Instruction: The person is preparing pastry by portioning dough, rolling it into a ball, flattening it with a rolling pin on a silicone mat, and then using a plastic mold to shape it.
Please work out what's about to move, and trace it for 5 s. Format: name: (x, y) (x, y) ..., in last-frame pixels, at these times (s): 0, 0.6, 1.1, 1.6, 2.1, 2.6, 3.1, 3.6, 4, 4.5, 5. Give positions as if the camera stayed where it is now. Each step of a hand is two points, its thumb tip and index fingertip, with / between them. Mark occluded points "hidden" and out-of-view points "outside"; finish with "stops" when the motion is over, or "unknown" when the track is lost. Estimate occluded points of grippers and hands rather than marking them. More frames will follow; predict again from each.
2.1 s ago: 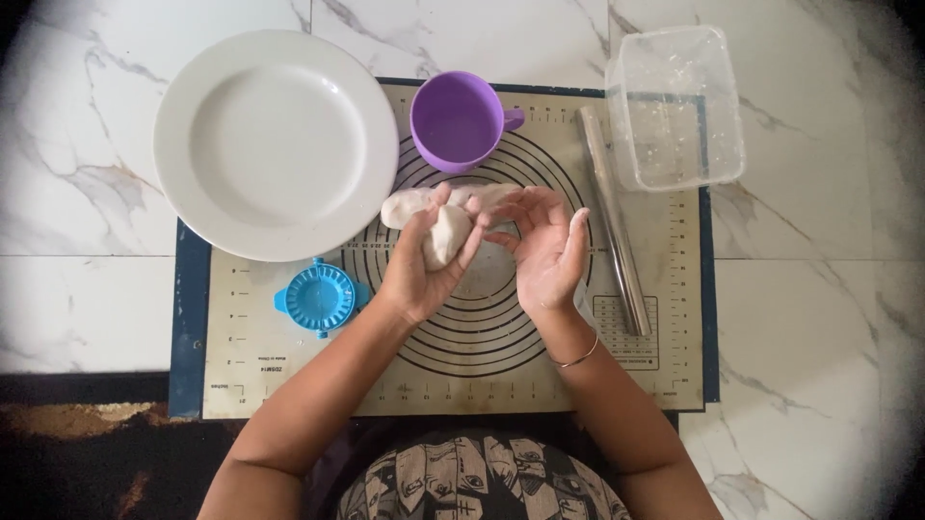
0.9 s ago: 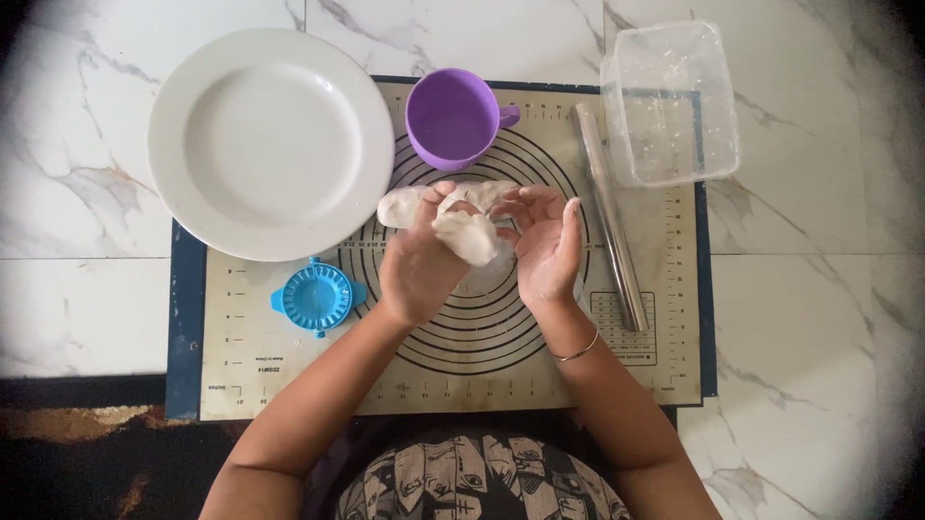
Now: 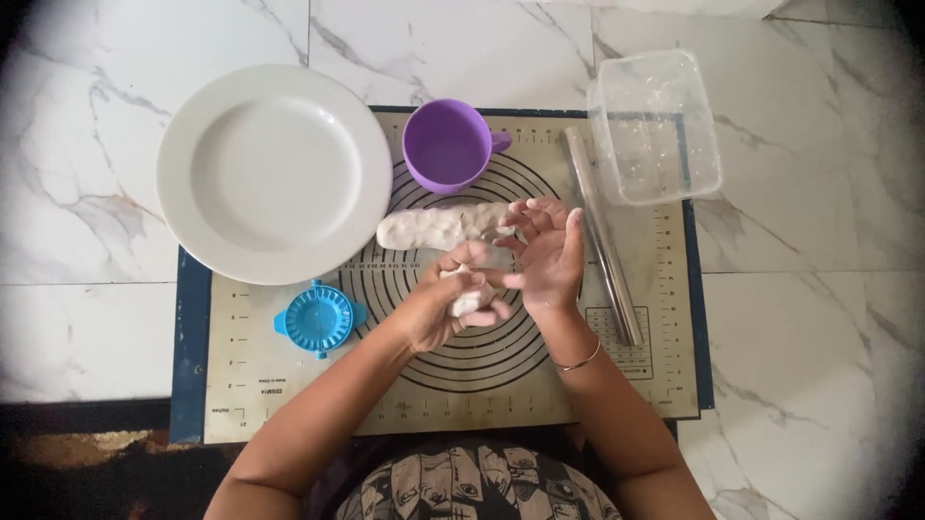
small piece of white dough: (468, 292) (452, 282) (471, 272) (495, 265) (510, 268) (524, 260) (502, 225) (535, 227) stops
left hand: (483, 274)/(481, 251) (445, 216)/(451, 280) (484, 269)/(491, 258) (512, 323)/(484, 207) (444, 252)/(438, 179) (430, 239)/(437, 182) (412, 238)/(423, 178) (447, 235)/(444, 201) (448, 225)/(443, 195) (428, 211)/(420, 184) (440, 211)/(442, 190)
right hand: (584, 210)/(536, 206) (574, 206)/(526, 207) (519, 226)/(479, 220) (495, 231)/(469, 219) (514, 215)/(498, 273) (547, 204)/(523, 263) (523, 222)/(509, 195) (534, 228)/(515, 206) (534, 215)/(525, 217) (518, 218)/(505, 206) (537, 195)/(531, 232)

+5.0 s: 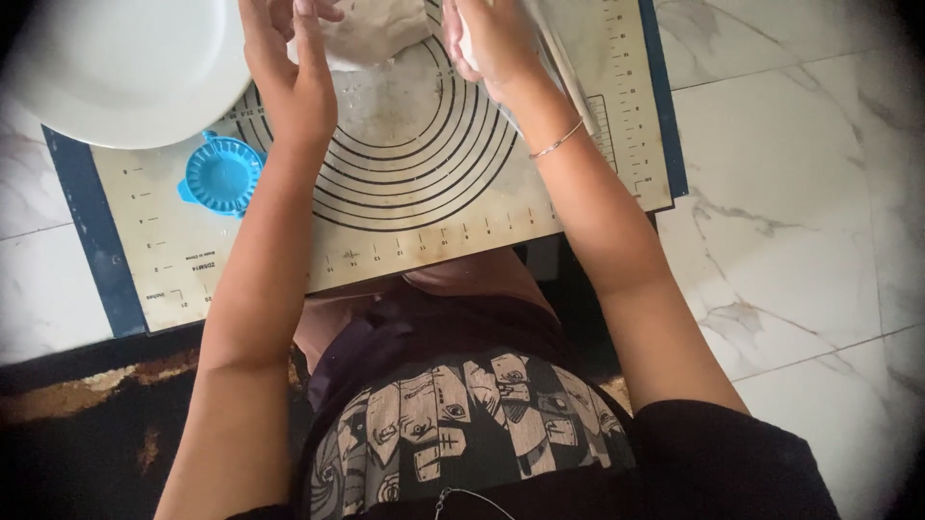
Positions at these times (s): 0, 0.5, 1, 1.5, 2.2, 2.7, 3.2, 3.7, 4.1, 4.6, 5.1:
small piece of white dough: (468, 40) (455, 40) (398, 39) (489, 11) (474, 54) (474, 46) (414, 38) (447, 57) (468, 56) (445, 29) (350, 24)
left hand: (308, 5)/outside (312, 1)/outside (320, 9)/outside (326, 19)/outside (329, 28)/outside (328, 23)/outside (327, 24)/outside (325, 23)/outside (322, 16)/outside (363, 26)/outside (279, 3)/outside
right hand: outside/(460, 40) outside/(428, 18) (436, 35)/outside outside outside/(468, 37) outside/(479, 28) (436, 28)/(408, 15) (428, 53)/(423, 6) outside/(474, 59) outside/(439, 34) outside

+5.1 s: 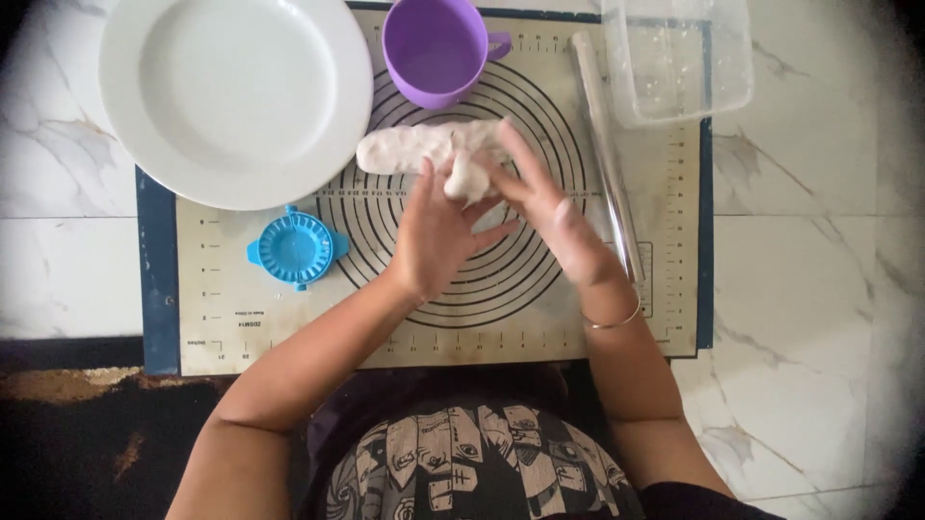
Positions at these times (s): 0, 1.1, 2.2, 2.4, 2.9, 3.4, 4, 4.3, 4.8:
small piece of white dough: (467, 176) (458, 242) (452, 214) (453, 215) (439, 225) (440, 220) (462, 158) (458, 158) (441, 189)
left hand: (423, 164)/(479, 141) (448, 174)/(452, 237) (463, 177)/(473, 180) (470, 187)/(492, 135) (427, 158)/(437, 222) (427, 152)/(438, 213) (449, 175)/(451, 120) (444, 157)/(451, 146) (439, 164)/(455, 153)
right hand: (556, 203)/(502, 124) (649, 155)/(566, 146) (629, 135)/(558, 135) (630, 136)/(559, 136) (626, 136)/(554, 141) stops

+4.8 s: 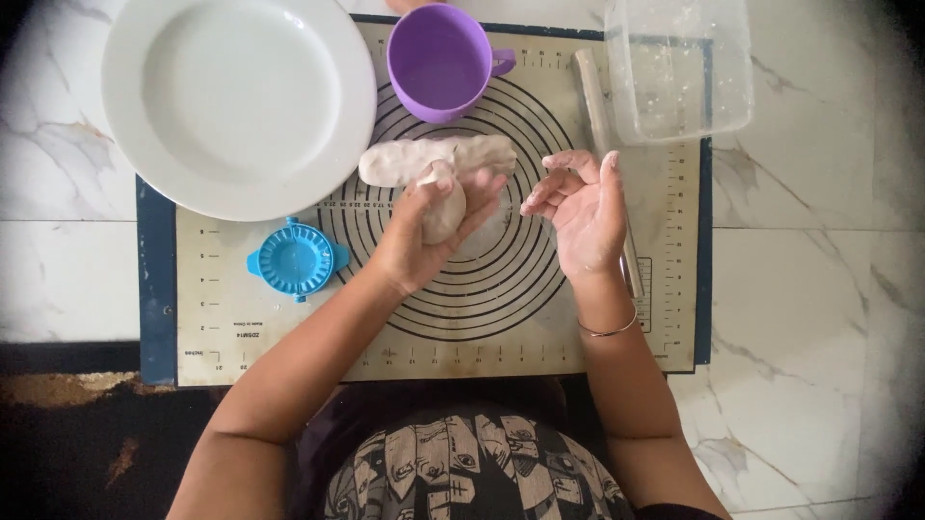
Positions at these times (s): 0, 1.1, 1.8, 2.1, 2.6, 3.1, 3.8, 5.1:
small piece of white dough: (442, 204) (444, 245) (451, 262) (464, 263) (505, 218) (529, 223) (572, 224) (572, 187)
left hand: (441, 180)/(457, 168) (439, 177)/(433, 241) (444, 189)/(445, 258) (504, 297)/(493, 264) (530, 334)/(542, 214) (494, 293)/(485, 165) (495, 281)/(505, 180) (478, 273)/(498, 186)
right hand: (624, 159)/(554, 160) (610, 156)/(537, 167) (593, 164)/(524, 178) (528, 188)/(464, 207) (548, 200)/(496, 194) (554, 165)/(522, 201) (617, 163)/(577, 232) (607, 153)/(562, 144)

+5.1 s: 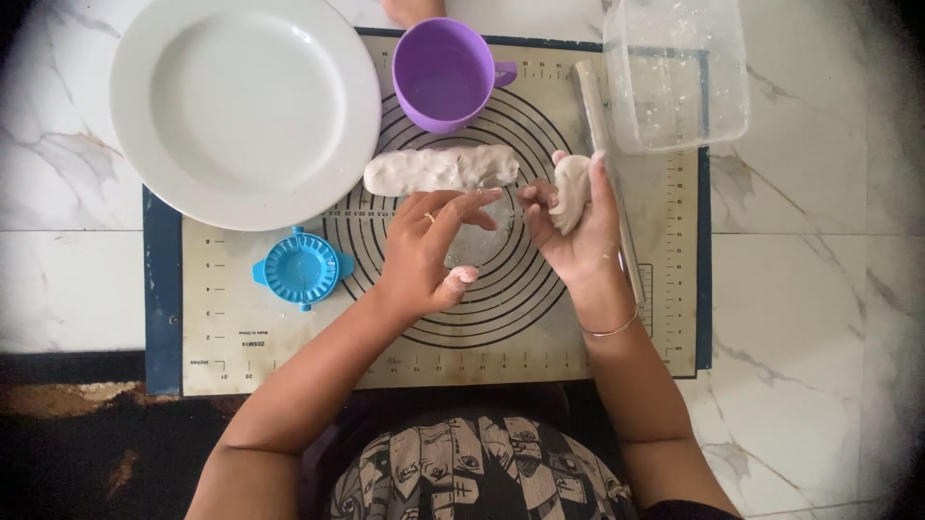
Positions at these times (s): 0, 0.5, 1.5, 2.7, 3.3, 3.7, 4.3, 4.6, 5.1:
small piece of white dough: (569, 192) (552, 211) (570, 214) (563, 218) (556, 231) (486, 223) (473, 241) (455, 256) (458, 252)
clear plastic knife: hidden hidden hidden hidden hidden hidden hidden (570, 277) (561, 247)
left hand: (477, 278)/(496, 192) (476, 275)/(494, 195) (479, 265)/(491, 194) (464, 243)/(478, 182) (430, 197)/(487, 178) (423, 186)/(506, 198) (478, 205)/(497, 198) (435, 183)/(455, 246) (443, 185)/(451, 240)
right hand: (603, 159)/(559, 151) (570, 192)/(543, 149) (613, 156)/(572, 203) (603, 162)/(552, 217) (599, 184)/(547, 242) (555, 309)/(506, 182) (614, 280)/(550, 201) (564, 248)/(569, 230) (553, 246)/(569, 211)

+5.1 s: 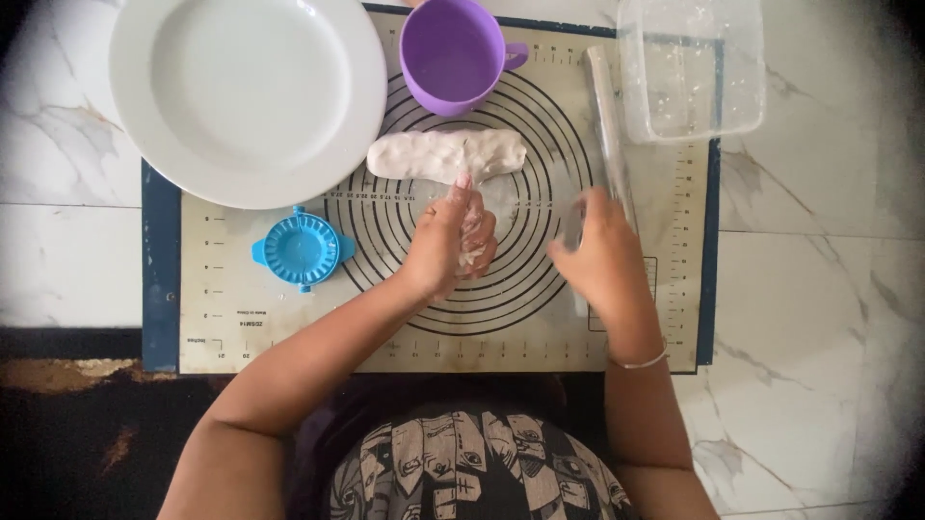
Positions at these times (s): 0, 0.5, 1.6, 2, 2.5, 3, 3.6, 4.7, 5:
small piece of white dough: (468, 243) (489, 190) (453, 227) (479, 193) (451, 218) (445, 246) hidden hidden hidden
steel rolling pin: (614, 170) (614, 170) (614, 170) (614, 170) (614, 170) (616, 174) (628, 187) (611, 195) (609, 194)
clear plastic knife: (571, 241) (573, 198) stops
left hand: (456, 174)/(463, 230) (476, 183)/(486, 146) (434, 156)/(446, 225) (452, 176)/(479, 152) (456, 158)/(492, 168) (437, 163)/(443, 240) (466, 285)/(521, 237) (542, 293)/(506, 287) (538, 283)/(502, 274)
right hand: (563, 240)/(581, 205) (626, 221)/(642, 206) (644, 234)/(653, 221) (640, 230)/(653, 218) (628, 219)/(642, 203) (602, 183)/(628, 159) (623, 232)/(650, 200) (610, 237)/(634, 206) (609, 237)/(634, 206)

